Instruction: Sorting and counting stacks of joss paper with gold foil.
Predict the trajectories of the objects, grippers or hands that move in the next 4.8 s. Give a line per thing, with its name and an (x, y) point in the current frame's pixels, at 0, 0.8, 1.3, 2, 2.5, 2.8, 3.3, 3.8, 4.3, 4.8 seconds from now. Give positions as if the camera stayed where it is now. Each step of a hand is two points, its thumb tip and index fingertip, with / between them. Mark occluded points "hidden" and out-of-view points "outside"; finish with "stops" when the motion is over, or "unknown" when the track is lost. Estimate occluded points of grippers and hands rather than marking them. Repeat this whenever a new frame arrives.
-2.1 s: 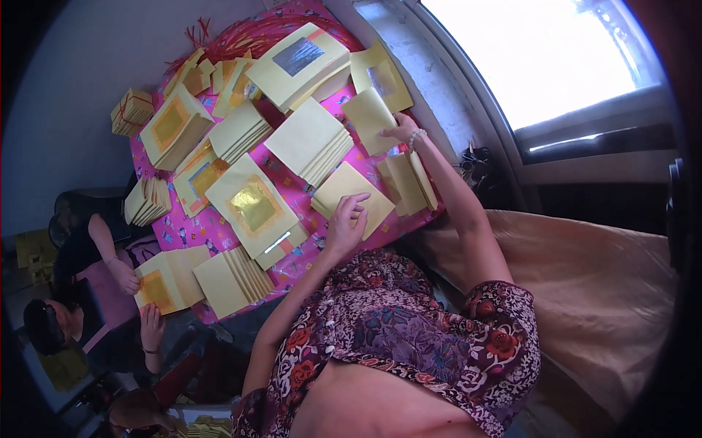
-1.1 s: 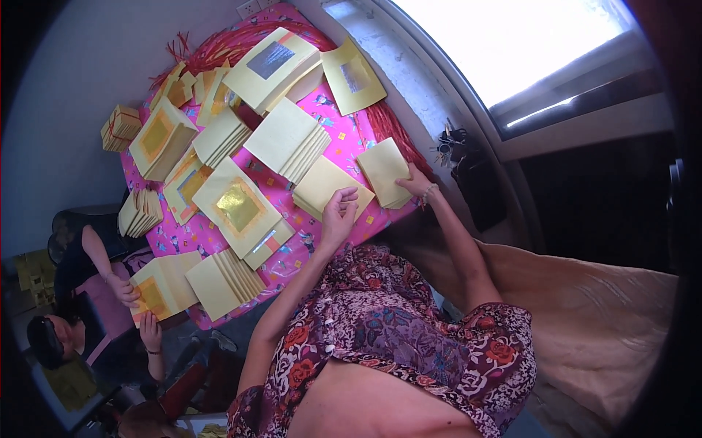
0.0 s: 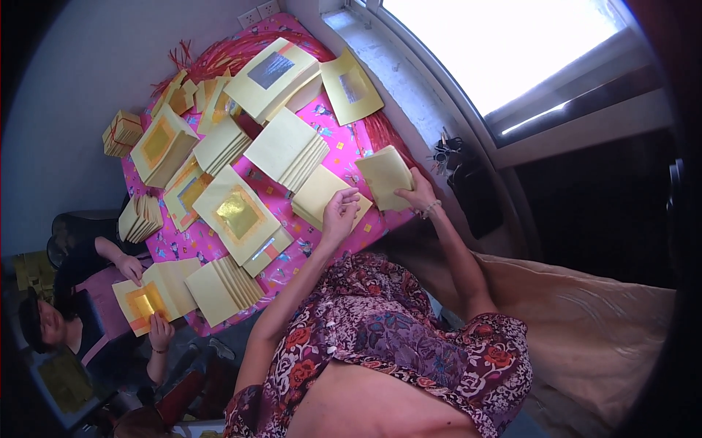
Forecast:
stack of folded yellow joss paper: (386, 178) (367, 153) (369, 155) (367, 155) (369, 156) (365, 161) (368, 162) (375, 153) (370, 143) (357, 143)
left hand: (356, 202)/(356, 190) (367, 153)/(353, 139) (358, 142)/(358, 141) (363, 144)/(359, 144) (363, 143)/(360, 145) (359, 143)/(358, 144) (358, 142)/(357, 143) (374, 154)/(362, 133) (321, 166)/(314, 152) (311, 228)/(297, 219)
right hand: (397, 193)/(407, 178) (369, 177)/(378, 160) (364, 178)/(376, 159) (361, 176)/(383, 154) (381, 158)/(386, 151) (388, 152)/(380, 155) (367, 175)/(381, 156) (386, 145)/(392, 135) (381, 140)/(389, 132) (365, 141)/(381, 125)

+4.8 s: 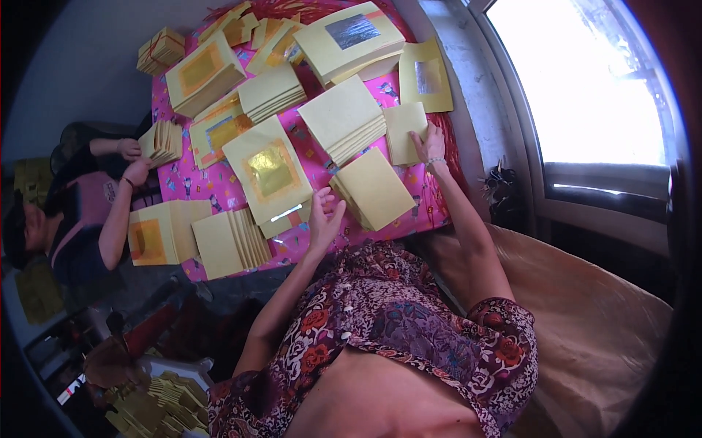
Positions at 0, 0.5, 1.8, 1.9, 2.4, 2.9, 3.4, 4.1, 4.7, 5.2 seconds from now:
left hand: (342, 201)/(329, 188) (356, 202)/(335, 190) (284, 214)/(271, 197) (287, 215)/(275, 197) (285, 214)/(277, 200) (281, 206)/(276, 200) (277, 202)/(276, 199) stops
right hand: (412, 133)/(430, 123) (390, 171)/(395, 157) (316, 203)/(301, 180) (317, 201)/(305, 182) (311, 197)/(314, 187) (306, 191)/(312, 182) (303, 188)/(310, 180) (302, 187)/(310, 180) (303, 189)/(310, 180) (312, 193)/(310, 178)

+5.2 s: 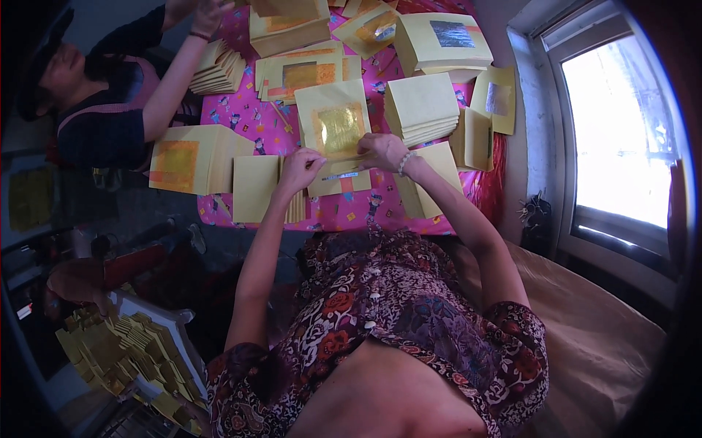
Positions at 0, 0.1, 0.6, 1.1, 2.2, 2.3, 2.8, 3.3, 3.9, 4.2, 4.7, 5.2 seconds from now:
left hand: (324, 161)/(320, 161) (323, 160)/(320, 159) (322, 156)/(317, 156) (323, 158)/(319, 157) (336, 177)/(328, 154) (335, 176)/(327, 154) (335, 172)/(324, 155) (336, 172)/(324, 155) (335, 163)/(329, 157) stops
right hand: (363, 167)/(365, 152) (363, 166)/(365, 151) (358, 156)/(364, 146) (368, 171)/(361, 149) (360, 156)/(366, 146) (360, 157)/(366, 146) (367, 166)/(365, 151) (368, 162)/(366, 150) (363, 156)/(366, 150) stops

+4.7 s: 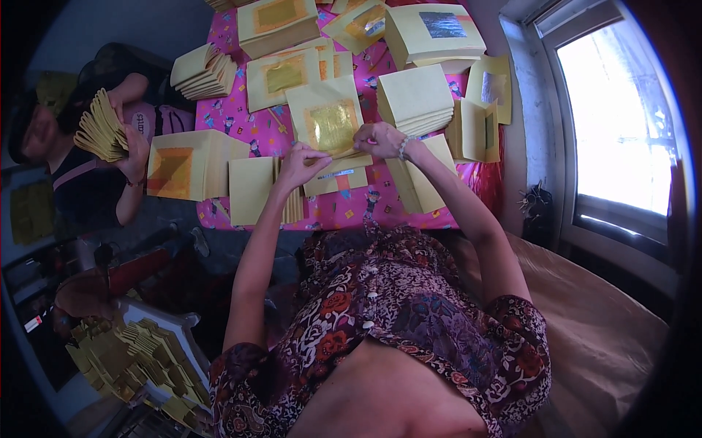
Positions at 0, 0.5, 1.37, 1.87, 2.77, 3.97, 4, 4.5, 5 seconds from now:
bunch of gold-foil joss paper sheets: (328, 123) (328, 124) (329, 123) (317, 94) (324, 92) (337, 162) stops
left hand: (329, 162)/(324, 156) (329, 164)/(325, 156) (315, 158)/(312, 153) (303, 115)/(295, 99) (282, 107)/(291, 99) (314, 162)/(312, 153) stops
right hand: (358, 147)/(358, 145) (359, 148)/(359, 144) (357, 149)/(359, 137) (352, 91)/(349, 86) (356, 97)/(357, 81) (318, 78)/(324, 60) (318, 81)/(323, 61) (299, 97)/(303, 87) (322, 76)/(321, 71)

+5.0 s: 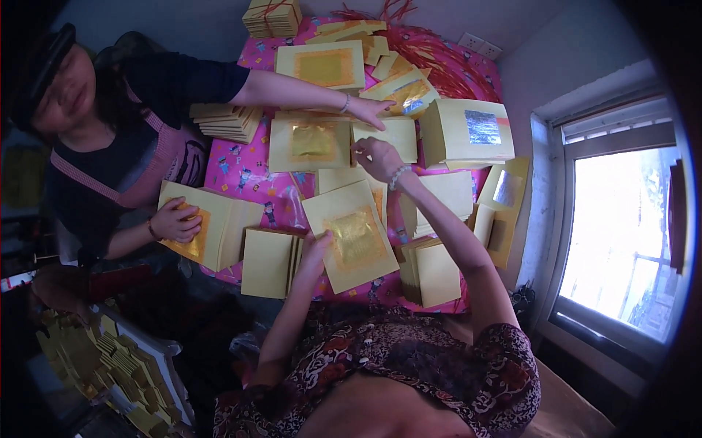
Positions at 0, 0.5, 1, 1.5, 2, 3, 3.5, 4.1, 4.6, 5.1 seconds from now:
bunch of gold-foil joss paper sheets: (352, 237) (352, 239) (353, 238) (356, 237) (351, 233) (359, 225) (350, 209) (350, 204) (352, 207) (357, 208)
gold-foil joss paper sheet: (310, 140) (308, 142) (305, 150) (344, 153) (353, 229) hidden hidden hidden hidden hidden
left hand: (331, 232)/(330, 222) (331, 235)/(329, 226) (332, 234)/(330, 226) (331, 227)/(330, 216) (313, 219)/(328, 214) (340, 223)/(335, 207) (340, 217)/(326, 200) (369, 238)/(354, 222) (365, 235)/(358, 230) (360, 231)/(357, 228)
right hand: (356, 155)/(355, 149) (331, 127)/(332, 119) (332, 126)/(328, 122) (393, 162)/(394, 159) (390, 243)/(390, 240) (382, 218)/(385, 207) (382, 218)/(383, 210) (366, 247)/(376, 220) (366, 254)/(379, 222) (367, 255)/(381, 224)

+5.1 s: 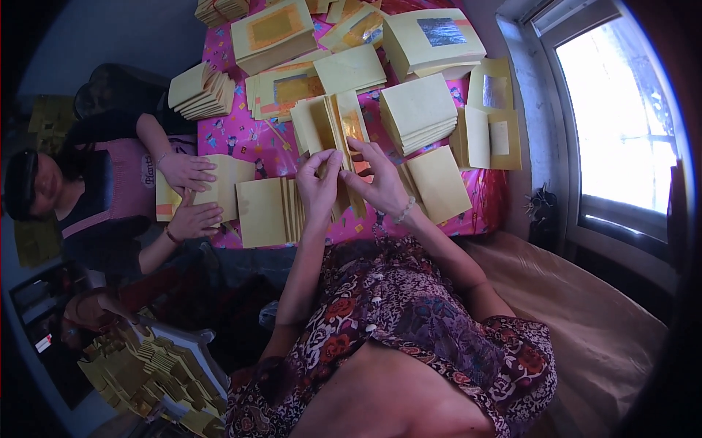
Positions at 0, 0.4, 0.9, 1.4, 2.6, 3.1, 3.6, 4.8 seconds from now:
bunch of gold-foil joss paper sheets: (326, 131) (326, 131) (326, 131) (327, 131) (328, 128) (357, 145) (374, 155) (363, 155)
left hand: (337, 154)/(335, 154) (336, 154)/(336, 153) (336, 154)/(336, 153) (336, 153)/(336, 151) (338, 152)/(337, 150) (315, 143)/(314, 129) (272, 115)/(261, 116) (253, 94)/(250, 92)
right hand: (347, 174)/(354, 140) (346, 174)/(353, 140) (347, 172)/(354, 139) (348, 170)/(353, 140) (349, 170)/(353, 139) (386, 144)/(386, 131) (402, 158)/(401, 140) (391, 156)/(389, 138)

